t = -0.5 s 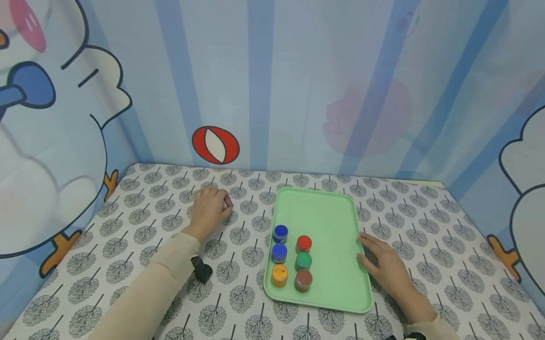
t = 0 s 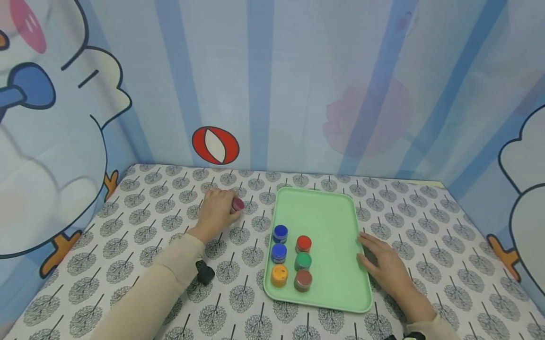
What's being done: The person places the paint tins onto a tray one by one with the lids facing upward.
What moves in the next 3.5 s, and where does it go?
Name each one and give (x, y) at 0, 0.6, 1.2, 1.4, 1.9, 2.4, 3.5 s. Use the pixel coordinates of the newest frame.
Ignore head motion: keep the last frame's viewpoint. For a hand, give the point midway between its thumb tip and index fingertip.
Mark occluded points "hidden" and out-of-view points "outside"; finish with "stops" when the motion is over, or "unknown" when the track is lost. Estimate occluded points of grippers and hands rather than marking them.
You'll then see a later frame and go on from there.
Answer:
paint tin with dark red lid: (238, 205) (255, 208) (267, 211) (271, 212) (276, 212) (281, 215) hidden
left hand: (241, 202) (258, 205) (269, 209) (272, 209) (278, 210) (282, 212) unknown

